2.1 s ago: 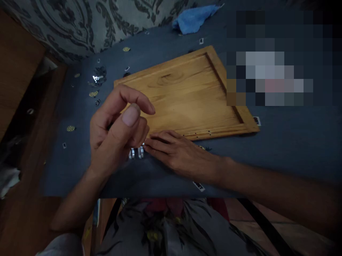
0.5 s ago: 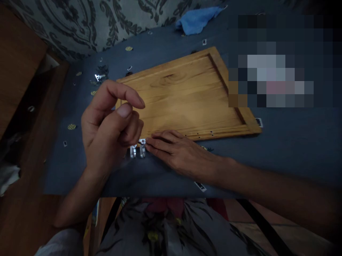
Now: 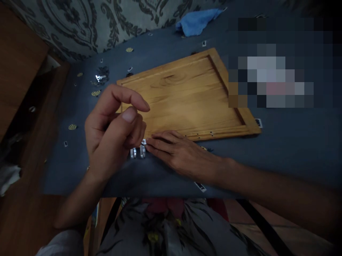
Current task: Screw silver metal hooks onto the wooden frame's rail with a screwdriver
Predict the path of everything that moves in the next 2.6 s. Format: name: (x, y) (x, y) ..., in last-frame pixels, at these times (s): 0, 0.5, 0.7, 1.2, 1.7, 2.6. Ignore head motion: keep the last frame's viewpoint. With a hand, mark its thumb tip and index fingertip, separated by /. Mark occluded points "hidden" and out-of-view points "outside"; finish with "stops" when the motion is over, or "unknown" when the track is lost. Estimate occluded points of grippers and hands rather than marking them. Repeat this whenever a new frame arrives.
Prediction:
yellow-handled screwdriver: hidden hidden (141, 144) hidden hidden (128, 145)
left hand: (141, 107)/(151, 110) (144, 114)/(157, 110) (141, 114)/(156, 112) (154, 122)/(169, 121) (131, 115)/(150, 111) (124, 111)/(125, 113)

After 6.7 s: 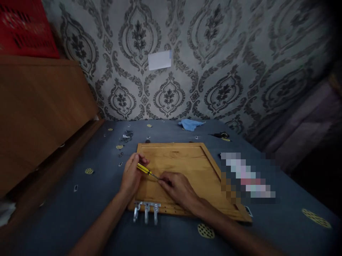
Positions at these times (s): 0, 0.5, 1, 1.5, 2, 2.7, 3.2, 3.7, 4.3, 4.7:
yellow-handled screwdriver: (148, 171) (152, 170) (155, 168) stops
silver metal hook: hidden hidden hidden (122, 140) (122, 150) (121, 162) (126, 160) (127, 168) (145, 177) (165, 209)
left hand: (138, 154)/(141, 152) (140, 156)/(140, 152) (120, 137)/(118, 134) (121, 141)/(120, 136) (118, 153)/(119, 149) (116, 162)/(117, 159) (122, 156)/(123, 154) (124, 162)/(125, 162) (131, 171)/(132, 168) (147, 198)/(149, 187)
right hand: (161, 181)/(159, 184) (165, 177)/(163, 180) (166, 174)/(163, 174) (165, 174)/(163, 177) (164, 175)/(162, 178) (162, 178)/(160, 180) (156, 180)/(151, 179) (132, 170)/(128, 169) (145, 184)/(152, 189) (163, 218)/(169, 227)

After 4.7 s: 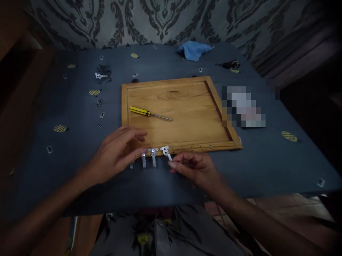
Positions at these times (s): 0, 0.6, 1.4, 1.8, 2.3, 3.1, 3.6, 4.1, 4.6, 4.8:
left hand: (145, 148)/(147, 136) (165, 167)/(168, 145) (164, 164)/(168, 141) (167, 164)/(170, 142) (168, 164)/(168, 142) (167, 164)/(166, 141) (169, 164)/(166, 144) stops
right hand: (166, 163)/(171, 166) (161, 164)/(168, 172) (176, 159)/(168, 157) (173, 160)/(163, 153) (174, 161)/(163, 156) (178, 158)/(169, 153) (181, 157)/(171, 155) (182, 161)/(167, 156) stops

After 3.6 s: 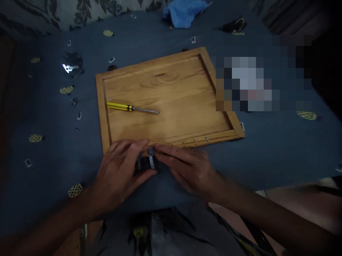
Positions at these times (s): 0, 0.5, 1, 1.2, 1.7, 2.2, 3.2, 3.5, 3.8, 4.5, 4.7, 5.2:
left hand: (155, 166)/(149, 144) (154, 167)/(149, 145) (154, 167)/(149, 145) (155, 167)/(149, 145) (154, 167)/(150, 145) (154, 167)/(149, 144) (152, 166)/(148, 144) (151, 166)/(148, 144) (150, 166)/(148, 144) (151, 167)/(148, 143) (152, 167)/(149, 143) (139, 162)/(130, 131)

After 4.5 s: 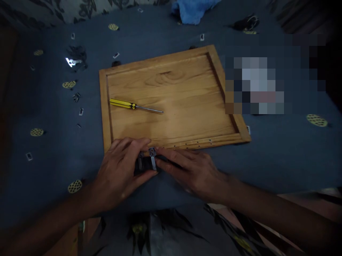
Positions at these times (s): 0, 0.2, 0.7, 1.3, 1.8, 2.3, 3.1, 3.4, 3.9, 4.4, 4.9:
left hand: (152, 167)/(150, 143) (153, 167)/(151, 142) (140, 161)/(133, 130) (67, 109)/(64, 106) (84, 115)/(79, 108) unknown
right hand: (170, 166)/(155, 160) (168, 166)/(156, 160) (168, 165)/(155, 161) (175, 159)/(155, 160) (174, 159)/(155, 160) (172, 162)/(156, 161) (168, 163)/(155, 160) stops

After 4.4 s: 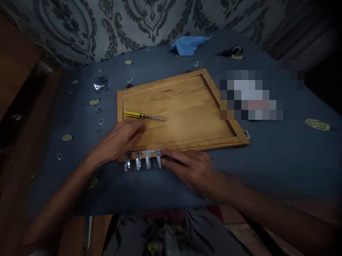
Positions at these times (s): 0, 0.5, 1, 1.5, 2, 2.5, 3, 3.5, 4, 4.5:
yellow-handled screwdriver: (143, 116) (143, 116) (143, 116) (143, 116) (143, 116) (143, 116) (143, 116) (143, 116) (137, 110) (129, 123)
left hand: (143, 132)/(145, 134) (158, 144)/(159, 138) (157, 147)/(162, 141) (156, 148)/(162, 142) (159, 149)/(163, 142) (162, 150)/(164, 143) (142, 133)/(143, 129) (133, 120)/(133, 111) (129, 109)/(128, 104) (125, 103)/(127, 104)

